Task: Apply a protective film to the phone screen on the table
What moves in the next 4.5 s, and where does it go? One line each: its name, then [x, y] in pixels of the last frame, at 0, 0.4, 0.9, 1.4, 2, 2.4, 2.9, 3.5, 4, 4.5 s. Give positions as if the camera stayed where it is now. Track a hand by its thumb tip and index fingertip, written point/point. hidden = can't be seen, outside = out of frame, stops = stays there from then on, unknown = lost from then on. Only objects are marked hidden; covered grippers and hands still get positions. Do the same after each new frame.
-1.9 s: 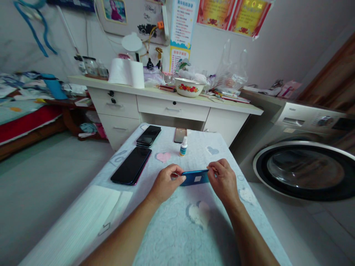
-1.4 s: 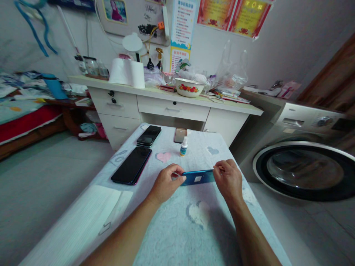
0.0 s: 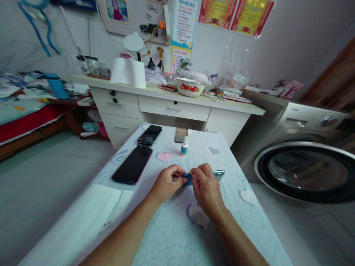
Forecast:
blue smartphone: [189, 179] [215, 176] [199, 179] [218, 176] [216, 177] [193, 180] [216, 178] [218, 177] [189, 181] [187, 180]
right hand: [195, 175]/[189, 174] [193, 178]/[186, 177] [209, 172]/[206, 174] [195, 178]/[189, 176] [191, 180]/[185, 178] [201, 176]/[197, 176] [190, 180]/[184, 178] [195, 179]/[189, 178] [197, 177]/[192, 176] [193, 176]/[188, 176]

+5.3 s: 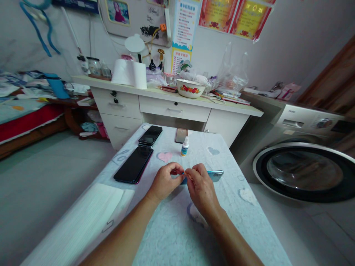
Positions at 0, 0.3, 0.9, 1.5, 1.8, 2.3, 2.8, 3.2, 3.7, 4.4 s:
blue smartphone: [214, 176] [189, 178] [214, 176] [190, 178] [215, 177] [196, 178] stops
right hand: [189, 176]/[183, 176] [196, 175]/[190, 174] [191, 177]/[185, 175] [197, 176]/[191, 175] [191, 177]/[185, 176] [204, 175]/[198, 174] [218, 172]/[214, 172] [223, 171]/[221, 172] [222, 171]/[219, 171] [207, 175]/[202, 173]

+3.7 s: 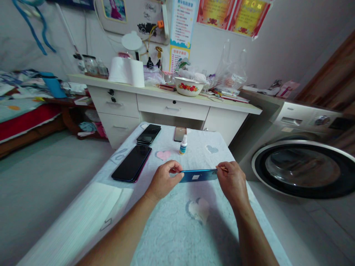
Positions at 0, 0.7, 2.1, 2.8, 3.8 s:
blue smartphone: [197, 175] [196, 176] [188, 176] [213, 174] [213, 175]
right hand: [220, 168]/[217, 168] [205, 171]/[200, 170] [194, 174]/[189, 173] [188, 176]/[181, 173] [188, 176]/[182, 174]

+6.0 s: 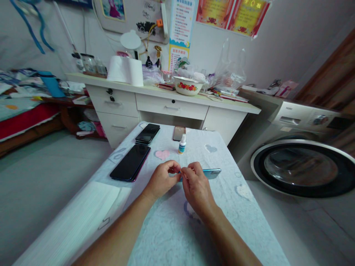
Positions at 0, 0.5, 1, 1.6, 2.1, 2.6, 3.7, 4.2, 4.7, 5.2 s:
blue smartphone: [210, 174] [190, 175] [212, 173] [188, 175] [210, 174] [188, 175] [188, 176] [195, 175] stops
right hand: [185, 175]/[179, 173] [198, 171]/[192, 170] [189, 174]/[182, 173] [196, 172]/[190, 170] [186, 175]/[178, 172] [197, 173]/[190, 172] [196, 173]/[190, 172] [213, 169]/[207, 169] [218, 168]/[214, 167] [219, 168]/[215, 167]

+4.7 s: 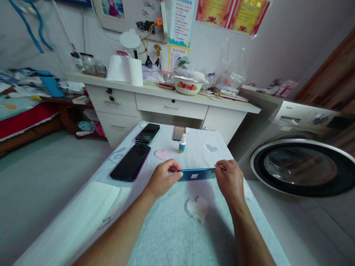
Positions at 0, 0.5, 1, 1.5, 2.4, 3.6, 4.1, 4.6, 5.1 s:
blue smartphone: [196, 174] [196, 174] [196, 174] [216, 172] [214, 172] [188, 174] [212, 172] [188, 175] [212, 172]
right hand: [219, 167]/[215, 166] [221, 166]/[216, 166] [207, 169]/[201, 167] [193, 172]/[187, 171] [191, 173]/[185, 172] [196, 173]/[190, 171] [186, 173]/[179, 169] [196, 173]/[190, 171] [187, 173]/[180, 170]

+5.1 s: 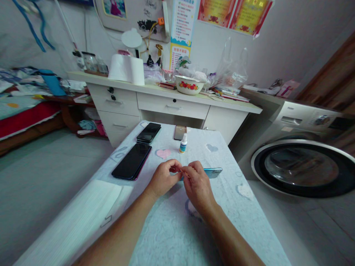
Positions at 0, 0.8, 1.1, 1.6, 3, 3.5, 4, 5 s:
blue smartphone: [211, 173] [195, 174] [195, 174] [195, 174] [196, 171] [200, 167] [201, 164] [191, 170]
small orange stick tool: hidden hidden hidden hidden [219, 170] [231, 161] [232, 160] [209, 169]
right hand: [185, 174]/[178, 170] [206, 170]/[201, 169] [213, 168]/[209, 168] [221, 167]/[217, 167] [221, 169]/[219, 168] [225, 159]/[223, 159] [227, 159]/[225, 156] [206, 167]/[202, 161]

